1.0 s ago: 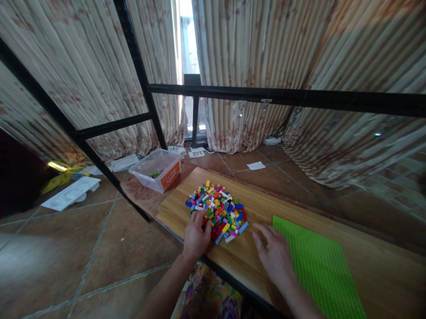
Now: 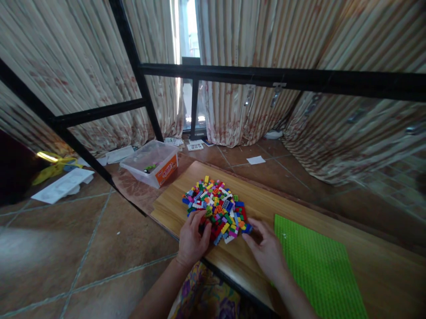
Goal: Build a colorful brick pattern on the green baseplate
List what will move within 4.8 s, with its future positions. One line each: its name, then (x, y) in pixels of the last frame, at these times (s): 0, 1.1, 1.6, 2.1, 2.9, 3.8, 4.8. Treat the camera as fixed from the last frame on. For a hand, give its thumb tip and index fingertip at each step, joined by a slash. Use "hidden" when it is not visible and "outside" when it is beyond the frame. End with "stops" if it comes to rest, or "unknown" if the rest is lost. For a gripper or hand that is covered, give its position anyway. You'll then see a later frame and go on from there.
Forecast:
long dark blue brick: hidden hidden hidden hidden hidden (241, 213) (336, 270)
dark blue brick: (248, 229) (254, 266) (246, 244) (243, 236) stops
small yellow brick: hidden (238, 274) (239, 258) (245, 266) (241, 248) stops
small orange and green brick piece: hidden (236, 269) (236, 253) (242, 266) (230, 247) (232, 243) (232, 243)
left hand: (209, 224)/(209, 212) (240, 265)/(239, 265) (242, 258)/(237, 254) (248, 267)/(248, 267) (225, 252)/(230, 237) (226, 252)/(230, 239) (207, 177)/(206, 172)
right hand: (246, 232)/(246, 221) (255, 275)/(252, 254) (246, 255)/(244, 242) (248, 265)/(240, 259) (246, 240)/(240, 234) (243, 219)/(242, 214) (332, 274)/(326, 264)

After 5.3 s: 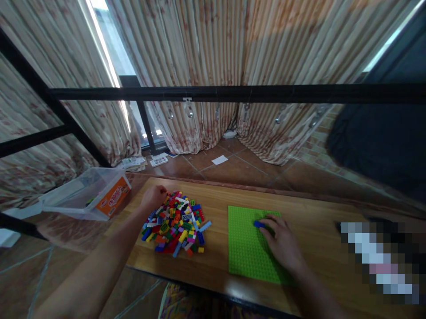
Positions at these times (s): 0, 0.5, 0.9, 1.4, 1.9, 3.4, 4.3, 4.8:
green baseplate: (258, 243) (258, 243) (258, 243) (258, 243) (258, 243) (258, 243) (258, 265) (258, 265)
long yellow brick: hidden hidden (197, 204) (245, 222) (245, 223) (246, 224) (245, 242) (245, 243)
left hand: (165, 193)/(166, 195) (163, 193)/(166, 191) (198, 199)/(201, 197) (241, 225)/(248, 214) (242, 227)/(248, 212) (232, 222)/(238, 206) (235, 245)/(242, 225) (234, 247)/(245, 239)
right hand: (262, 227)/(259, 223) (262, 231)/(261, 225) (262, 229)/(261, 224) (261, 229)/(259, 219) (261, 228)/(256, 222) (252, 226)/(248, 223) (252, 245)/(247, 241) (251, 245)/(246, 241)

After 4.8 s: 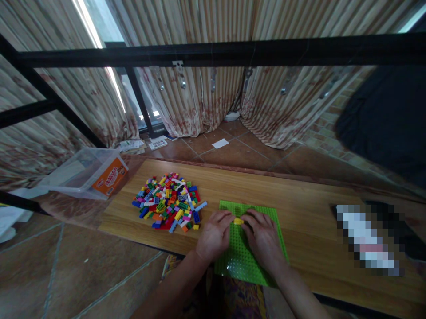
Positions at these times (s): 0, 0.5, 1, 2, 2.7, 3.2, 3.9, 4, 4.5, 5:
small lilac brick: hidden hidden hidden hidden hidden hidden hidden hidden (183, 205) (228, 206)
left hand: (228, 225)/(238, 218) (230, 231)/(239, 223) (233, 228)/(239, 224) (245, 240)/(244, 218) (232, 220)/(240, 221) (246, 235)/(246, 219) (245, 235)/(244, 219) (246, 234)/(244, 219) (243, 232)/(243, 214) (238, 232)/(242, 213)
right hand: (245, 223)/(240, 220) (244, 222)/(240, 221) (243, 224)/(239, 222) (263, 221)/(262, 215) (202, 219)/(198, 215) (176, 211)/(176, 210) (193, 202)/(189, 202) (191, 205)/(186, 204) (185, 205)/(186, 205) (227, 209)/(227, 207)

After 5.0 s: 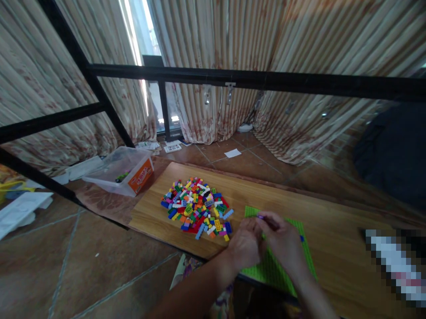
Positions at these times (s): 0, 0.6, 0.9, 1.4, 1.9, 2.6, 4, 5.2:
long dark blue brick: (302, 238) hidden hidden hidden hidden (285, 233) (279, 231) (286, 223)
small lilac brick: (260, 216) (278, 231) (281, 229) (283, 229) (285, 227) (288, 224) stops
left hand: (266, 244)/(270, 225) (265, 242)/(268, 221) (265, 242)/(274, 229) (265, 243)/(273, 231) (266, 242)/(272, 231) (264, 238)/(270, 222) (258, 243)/(275, 225) (216, 259)/(226, 242)
right hand: (259, 219)/(257, 217) (273, 232)/(271, 217) (274, 231)/(272, 217) (274, 230)/(270, 214) (278, 231)/(274, 215) (288, 236)/(282, 230) (286, 232)/(284, 220) (302, 222)/(298, 222)

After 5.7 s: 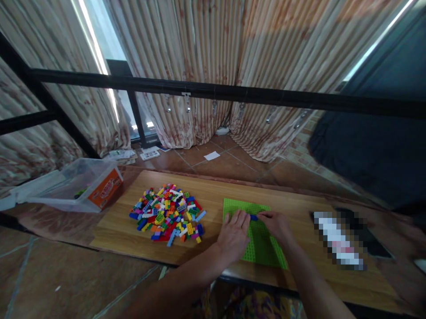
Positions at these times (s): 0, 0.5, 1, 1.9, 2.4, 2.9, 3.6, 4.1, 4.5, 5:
dark blue brick: (200, 229) (200, 229) (200, 229) (223, 231) (219, 239) (215, 248) (239, 220) stops
left hand: (251, 238)/(251, 217) (256, 237)/(252, 218) (221, 270)/(226, 248) (201, 259)/(207, 243) (233, 236)/(240, 229) (208, 218)/(211, 211) (228, 231)/(231, 213) (231, 227)/(234, 208) stops
right hand: (258, 215)/(257, 217) (258, 215)/(255, 217) (240, 225)/(238, 222) (222, 235)/(222, 229) (238, 232)/(233, 232) (219, 252)/(216, 239) (236, 221)/(244, 218) (241, 223)/(240, 221) stops

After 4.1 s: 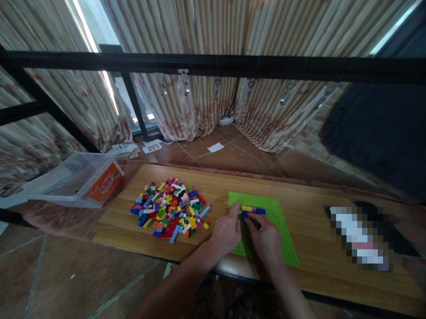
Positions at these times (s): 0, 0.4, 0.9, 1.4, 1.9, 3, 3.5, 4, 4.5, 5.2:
left hand: (237, 222)/(240, 203) (238, 223)/(241, 204) (239, 225)/(242, 204) (236, 228)/(246, 215) (238, 226)/(244, 216) (258, 236)/(251, 212) (257, 235)/(250, 209) (252, 233)/(249, 209) stops
right hand: (248, 219)/(247, 216) (248, 219)/(247, 214) (248, 220)/(245, 215) (252, 225)/(244, 215) (251, 227)/(243, 218) (261, 248)/(255, 239) (256, 252)/(251, 241) (276, 210)/(270, 208) (265, 208)/(260, 207) (265, 208)/(261, 208)

